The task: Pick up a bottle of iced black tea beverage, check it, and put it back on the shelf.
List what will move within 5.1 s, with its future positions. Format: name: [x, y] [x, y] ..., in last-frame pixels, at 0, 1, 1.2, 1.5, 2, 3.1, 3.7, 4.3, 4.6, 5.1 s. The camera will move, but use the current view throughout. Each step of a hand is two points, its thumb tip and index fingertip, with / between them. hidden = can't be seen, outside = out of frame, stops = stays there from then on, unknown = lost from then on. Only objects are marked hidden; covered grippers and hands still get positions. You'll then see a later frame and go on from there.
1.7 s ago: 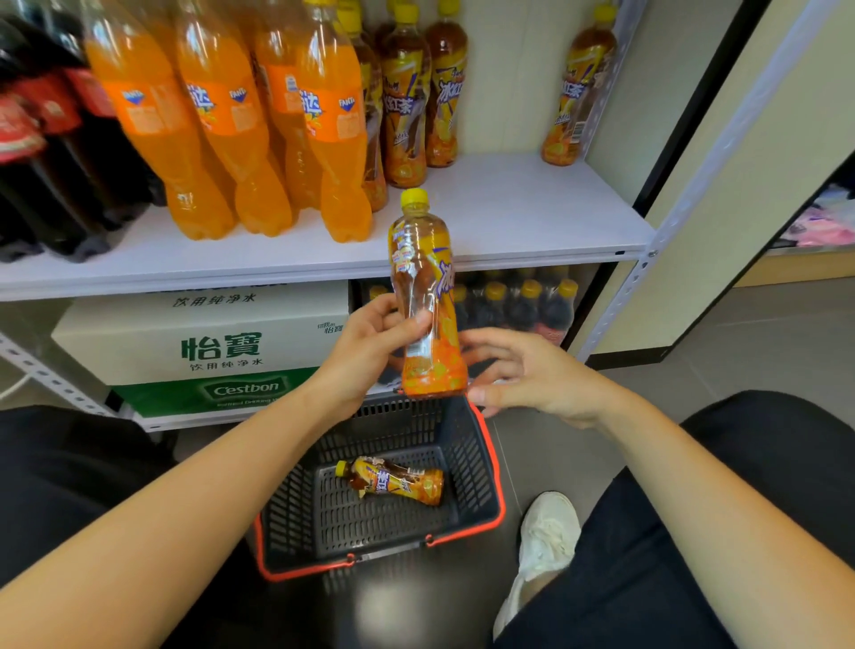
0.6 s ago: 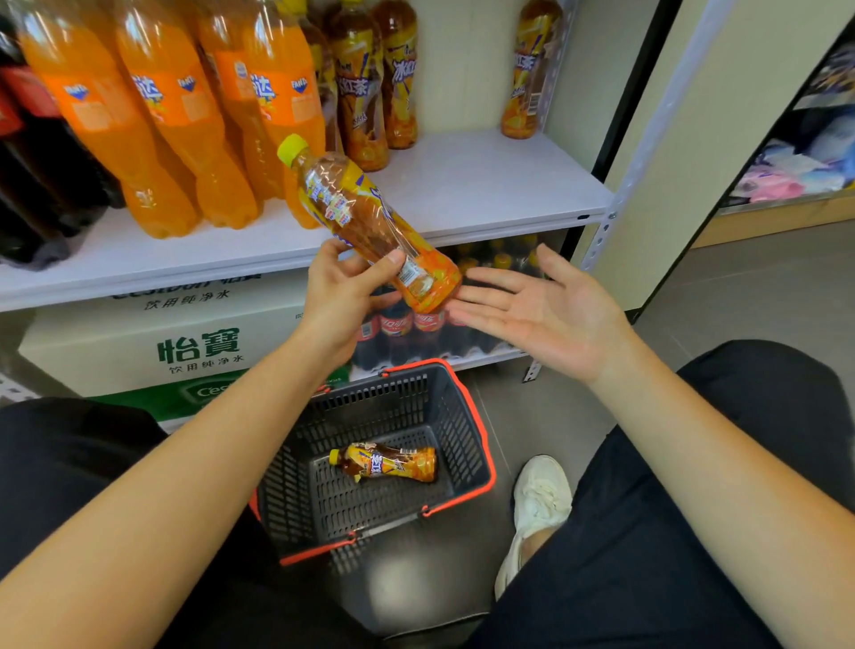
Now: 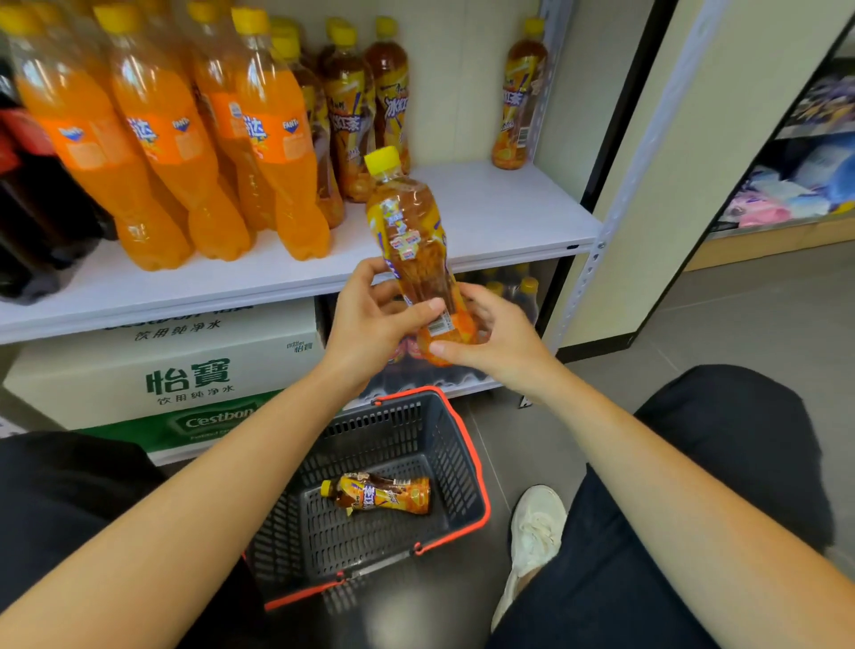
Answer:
iced black tea bottle with yellow cap: [418, 261] [535, 121] [537, 113] stops
iced black tea bottle with yellow cap: [350, 118] [350, 118] [350, 118] [355, 115] [382, 136] [389, 344] [402, 372] [406, 376] [401, 364] [374, 346]
left hand: [435, 306]/[407, 273] [399, 185]/[354, 155] [390, 194]/[377, 170] [399, 168]/[348, 140] [408, 172]/[378, 153] [388, 387]/[390, 346] [395, 409]/[399, 372] [411, 411]/[404, 368] [406, 400]/[402, 353] [383, 383]/[363, 332]
right hand: [433, 346]/[441, 292] [508, 176]/[532, 154] [510, 169]/[531, 147] [509, 166]/[531, 154] [513, 194]/[530, 164] [409, 293]/[389, 257] [417, 285]/[403, 278] [408, 301]/[397, 285] [402, 321]/[387, 292] [410, 311]/[405, 306]

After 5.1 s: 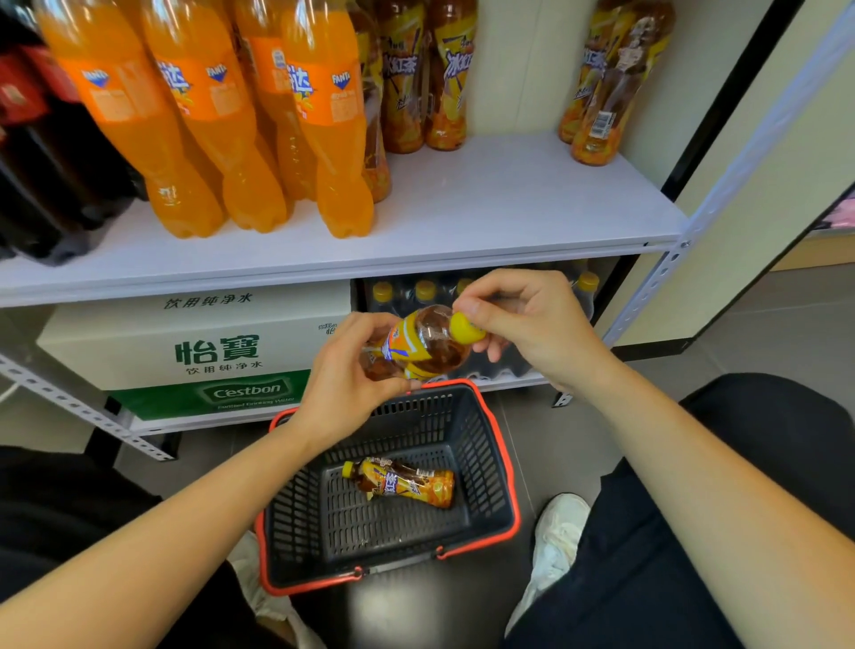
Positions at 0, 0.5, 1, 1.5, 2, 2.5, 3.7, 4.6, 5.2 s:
iced black tea bottle with yellow cap: [414, 344] [421, 350] [439, 372] [320, 283] [286, 272] [355, 277] [626, 117] [653, 89] [657, 89]
iced black tea bottle with yellow cap: [450, 70] [450, 70] [450, 70] [450, 70] [450, 70] [450, 70] [450, 70] [464, 62] [502, 140]
left hand: [421, 384]/[404, 326] [434, 382]/[415, 328] [445, 386]/[441, 349] [311, 269]/[332, 267] [293, 265]/[298, 258] [379, 306]/[352, 269] [449, 154]/[441, 132] [481, 106]/[450, 83] [514, 186]/[494, 154]
right hand: [461, 310]/[456, 304] [465, 304]/[464, 263] [482, 279]/[476, 251] [434, 335]/[417, 308] [465, 284]/[409, 303] [444, 298]/[406, 318] [577, 171]/[606, 139] [608, 146]/[650, 116] [546, 193]/[540, 178]

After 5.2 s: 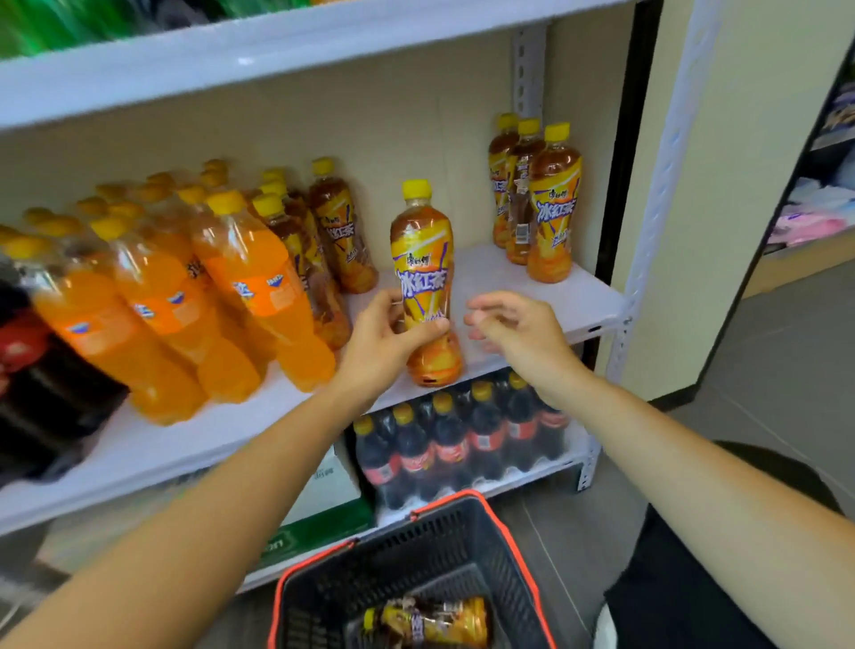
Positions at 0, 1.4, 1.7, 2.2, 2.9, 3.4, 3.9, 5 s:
iced black tea bottle with yellow cap: [426, 284] [358, 488] [357, 471] [345, 462] [346, 477] [388, 511] [383, 525] [430, 437]
left hand: [444, 321]/[422, 296] [366, 464]/[349, 433] [342, 467]/[326, 418] [327, 471]/[325, 419] [326, 452]/[325, 423] [345, 471]/[349, 427] [340, 468]/[352, 464] [383, 504]/[388, 459]
right hand: [476, 317]/[468, 306] [389, 538]/[399, 492] [403, 503]/[382, 480] [400, 500]/[397, 466] [391, 516]/[379, 499] [403, 531]/[404, 462] [390, 552]/[397, 468] [433, 433]/[424, 419]

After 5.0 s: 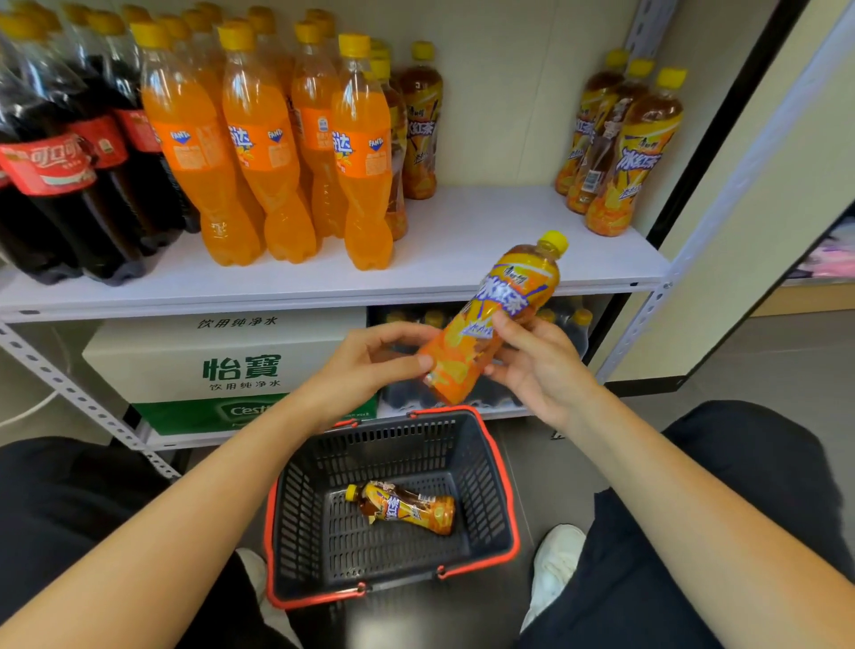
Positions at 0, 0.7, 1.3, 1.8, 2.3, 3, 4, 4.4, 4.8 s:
iced black tea bottle with yellow cap: [493, 317] [487, 313] [482, 305] [480, 304] [582, 201] [643, 171] stops
orange Fanta bottle: [362, 155] [362, 155] [362, 155] [362, 155] [362, 155] [449, 164] [462, 267] [414, 304] [436, 294]
left hand: [432, 367]/[440, 334] [442, 345]/[436, 296] [440, 345]/[436, 303] [439, 340]/[441, 295] [388, 261]/[356, 225] [459, 228]/[444, 210] [445, 313]/[456, 292] [399, 288]/[416, 272] [421, 282]/[413, 252]
right hand: [491, 319]/[479, 310] [501, 307]/[479, 306] [489, 313]/[481, 297] [498, 303]/[476, 298] [552, 239]/[593, 206] [615, 210]/[663, 186] [447, 351]/[456, 306] [430, 379]/[415, 344] [432, 355]/[430, 330]

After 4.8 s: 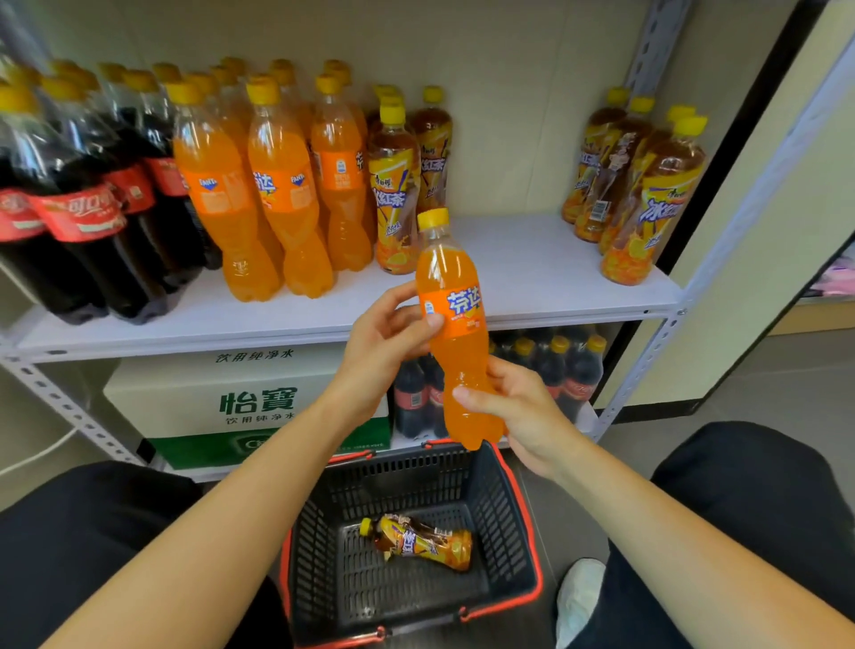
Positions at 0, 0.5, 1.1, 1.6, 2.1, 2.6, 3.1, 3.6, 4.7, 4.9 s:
orange Fanta bottle: [457, 331] [528, 185] [504, 206] [379, 208] [371, 206] stops
iced black tea bottle with yellow cap: [394, 191] [395, 183] [433, 194] [434, 195] [462, 216] [483, 313] [461, 327] [464, 333] [475, 344] [478, 349]
left hand: [441, 318]/[431, 288] [423, 248]/[377, 214] [426, 243]/[411, 215] [396, 241]/[361, 191] [391, 236]/[345, 189] [473, 282]/[469, 252] [458, 294]/[454, 290] [460, 307]/[445, 269] [477, 332]/[448, 276] [470, 318]/[463, 281]
right hand: [453, 390]/[449, 364] [506, 240]/[515, 225] [479, 265]/[490, 244] [430, 259]/[460, 225] [445, 264]/[453, 239] [480, 356]/[463, 324] [458, 382]/[470, 346] [458, 374]/[449, 356] [459, 379]/[471, 334] [467, 388]/[481, 340]

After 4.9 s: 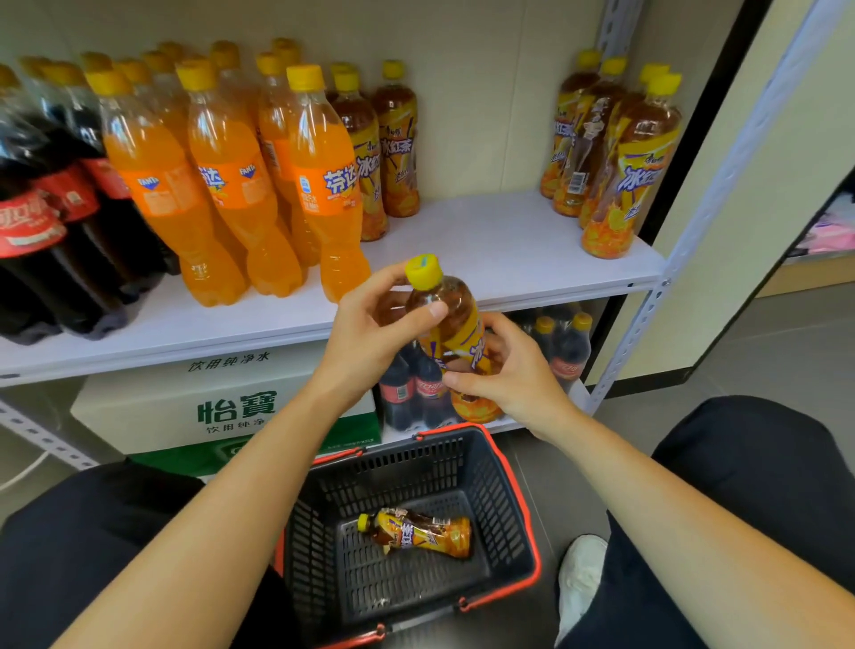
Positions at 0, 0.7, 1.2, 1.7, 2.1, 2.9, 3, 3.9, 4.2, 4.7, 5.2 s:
iced black tea bottle with yellow cap: [453, 340] [462, 344] [455, 358] [482, 299] [471, 306] [471, 302] [472, 301] [453, 325] [449, 324] [481, 272] [536, 176]
left hand: [441, 308]/[433, 269] [420, 306]/[428, 286] [418, 314]/[424, 269] [459, 361]/[450, 294] [459, 357]/[447, 280] [436, 344]/[434, 288] [437, 349]/[437, 294] [434, 320]/[422, 260] [432, 326]/[424, 260] [432, 244]/[432, 226] [445, 226]/[420, 200]
right hand: [448, 380]/[459, 328] [452, 381]/[466, 323] [450, 379]/[449, 350] [497, 305]/[475, 302] [490, 303]/[466, 308] [481, 314]/[464, 304] [482, 313]/[466, 302] [449, 370]/[454, 314] [451, 367]/[457, 299] [472, 320]/[498, 266] [515, 209]/[547, 173]

